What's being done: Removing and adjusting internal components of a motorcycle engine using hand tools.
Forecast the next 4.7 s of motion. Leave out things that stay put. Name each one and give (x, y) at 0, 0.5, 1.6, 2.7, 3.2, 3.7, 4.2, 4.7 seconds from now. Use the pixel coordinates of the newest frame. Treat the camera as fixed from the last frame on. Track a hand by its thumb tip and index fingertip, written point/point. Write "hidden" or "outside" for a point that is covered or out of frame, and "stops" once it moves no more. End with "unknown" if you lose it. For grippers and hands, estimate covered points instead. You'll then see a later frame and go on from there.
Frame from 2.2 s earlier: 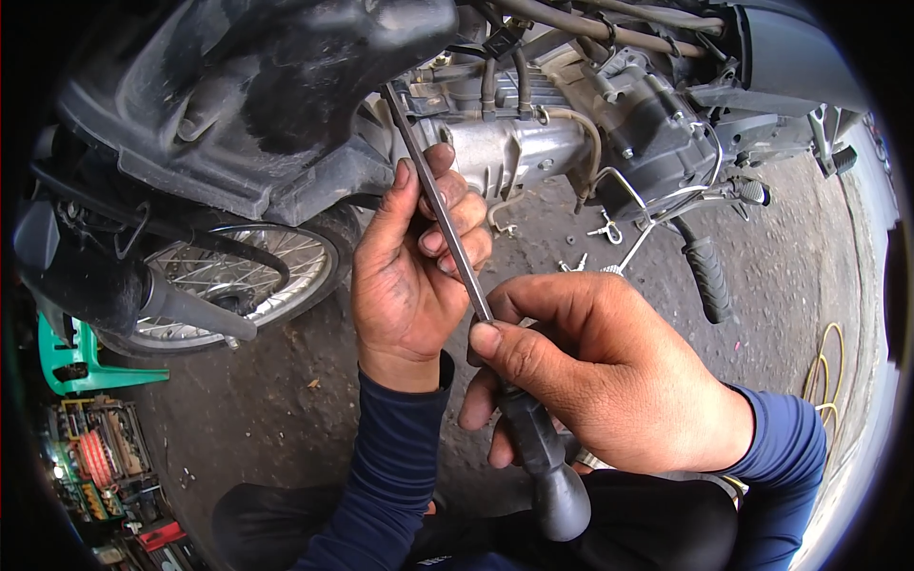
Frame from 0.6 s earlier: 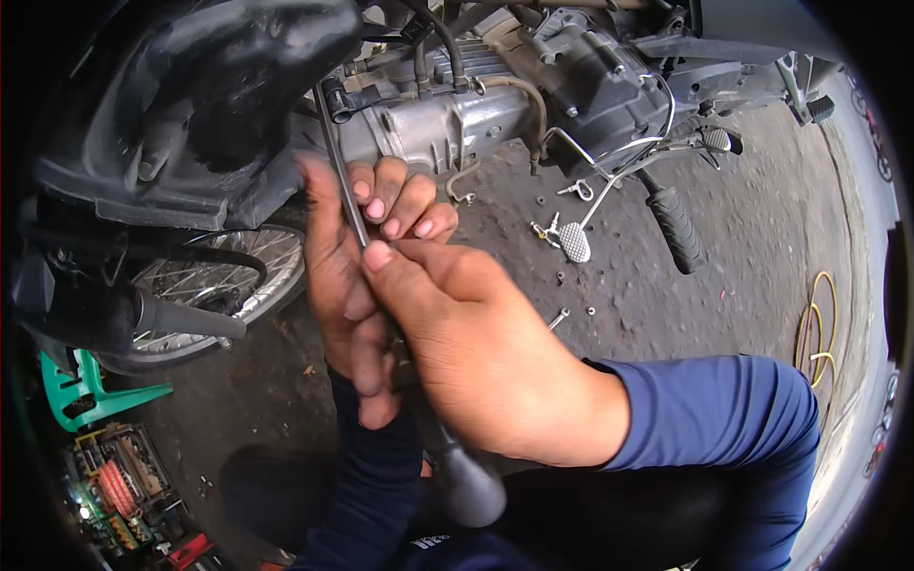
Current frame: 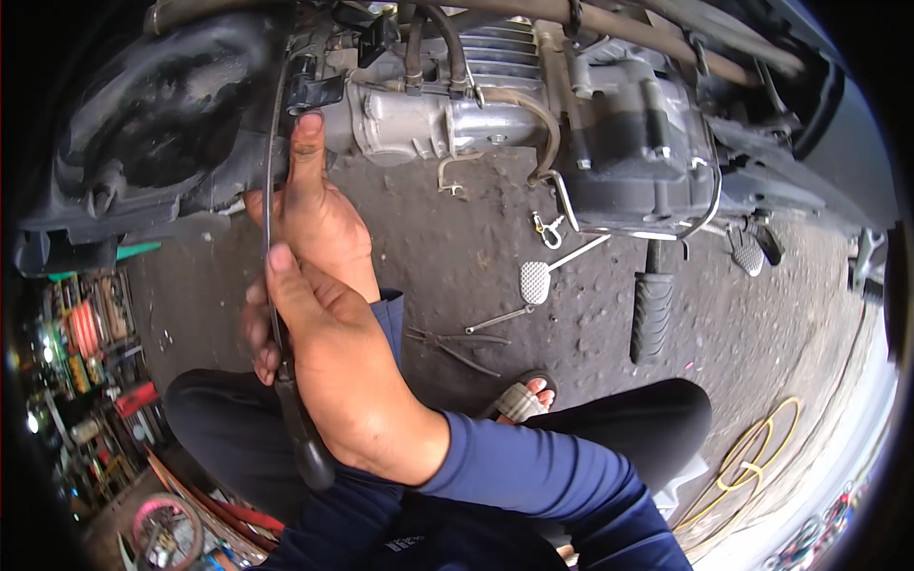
long screwdriver with black handle: (273, 300) (250, 321) (260, 285) (264, 311) (252, 319) (255, 322) (258, 311) (280, 326)
left hand: (265, 167)/(287, 149) (285, 206)/(307, 184) (293, 328)/(314, 288) (267, 465)/(267, 410) (298, 445)/(246, 417) (271, 470)/(263, 398) (247, 480)/(300, 404) (308, 483)/(289, 415)
right hand: (270, 254)/(252, 307) (257, 243)/(223, 291) (274, 211)/(253, 266) (287, 84)/(305, 125) (241, 231)/(241, 257) (259, 189)/(236, 232) (273, 171)/(245, 213) (310, 127)/(275, 171)

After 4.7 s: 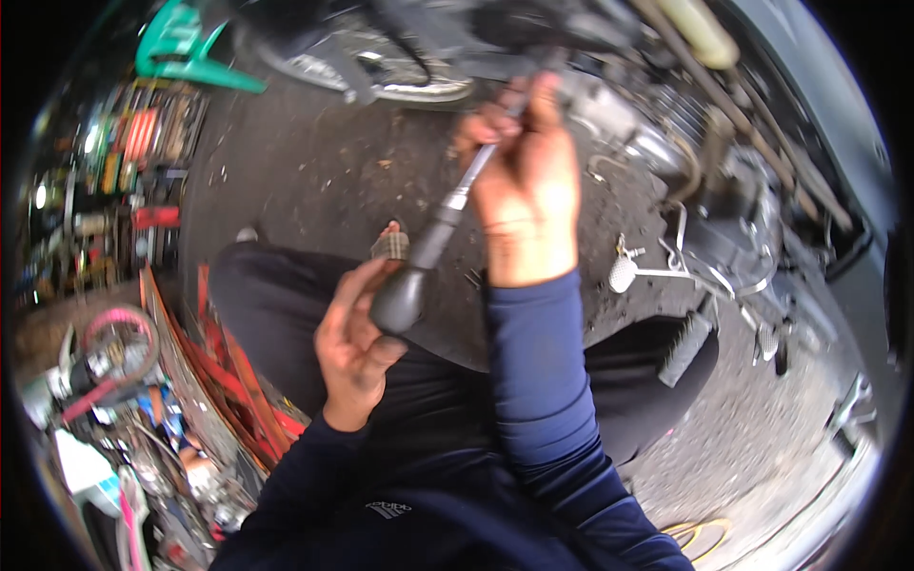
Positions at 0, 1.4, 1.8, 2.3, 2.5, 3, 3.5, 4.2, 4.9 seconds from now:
long screwdriver with black handle: (464, 186) (515, 197) (528, 237) (530, 208) (532, 211) (532, 214) (530, 212) (529, 211) (547, 213)
left hand: (388, 328)/(394, 266) (432, 293)/(448, 210) (545, 98)/(553, 94) (544, 101)/(580, 118) (547, 99)/(580, 122) (547, 100)/(578, 124) (547, 103)/(581, 125) (544, 104)/(579, 128) (552, 139)/(578, 161)
right hand: (564, 78)/(527, 86) (442, 311)/(467, 278) (445, 309)/(488, 299) (466, 304)/(516, 290) (470, 314)/(519, 295) (472, 316)/(524, 296) (470, 315)/(521, 296) (464, 302)/(509, 289) (486, 308)/(522, 299)

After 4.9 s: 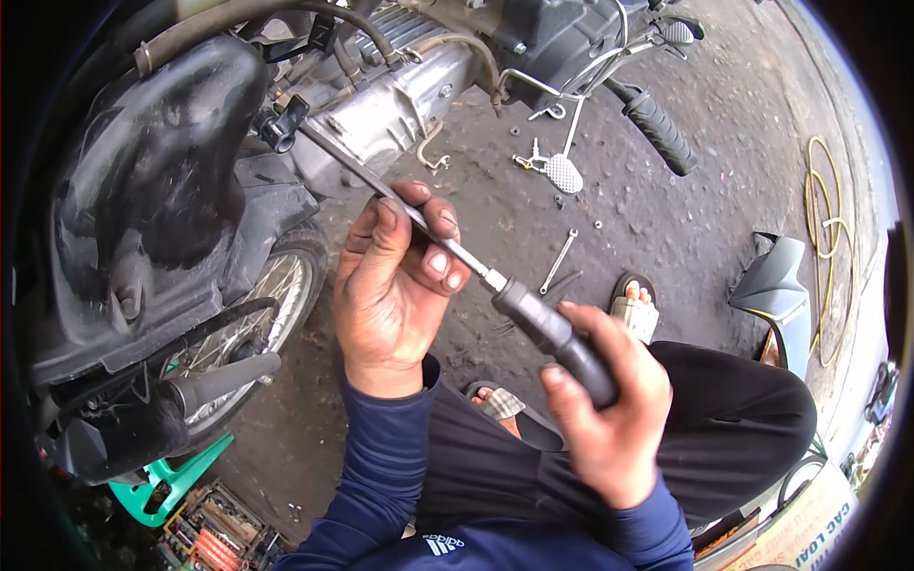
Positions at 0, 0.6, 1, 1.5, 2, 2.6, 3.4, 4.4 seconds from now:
long screwdriver with black handle: (460, 254) (458, 238) (464, 241) (458, 239) (483, 278) (445, 300) (456, 265) (442, 269)
left hand: (368, 213)/(406, 189) (252, 248)/(250, 242) (232, 230)/(238, 222) (246, 249)/(241, 234) (312, 266)/(351, 231) (280, 187)/(331, 136) (345, 231)/(380, 181) (254, 230)/(206, 207)
right hand: (546, 369)/(553, 321) (557, 349)/(573, 288) (568, 356)/(553, 285) (559, 350)/(551, 283) (587, 407)/(585, 341) (567, 440)/(556, 374) (553, 393)/(557, 318) (585, 459)/(569, 303)

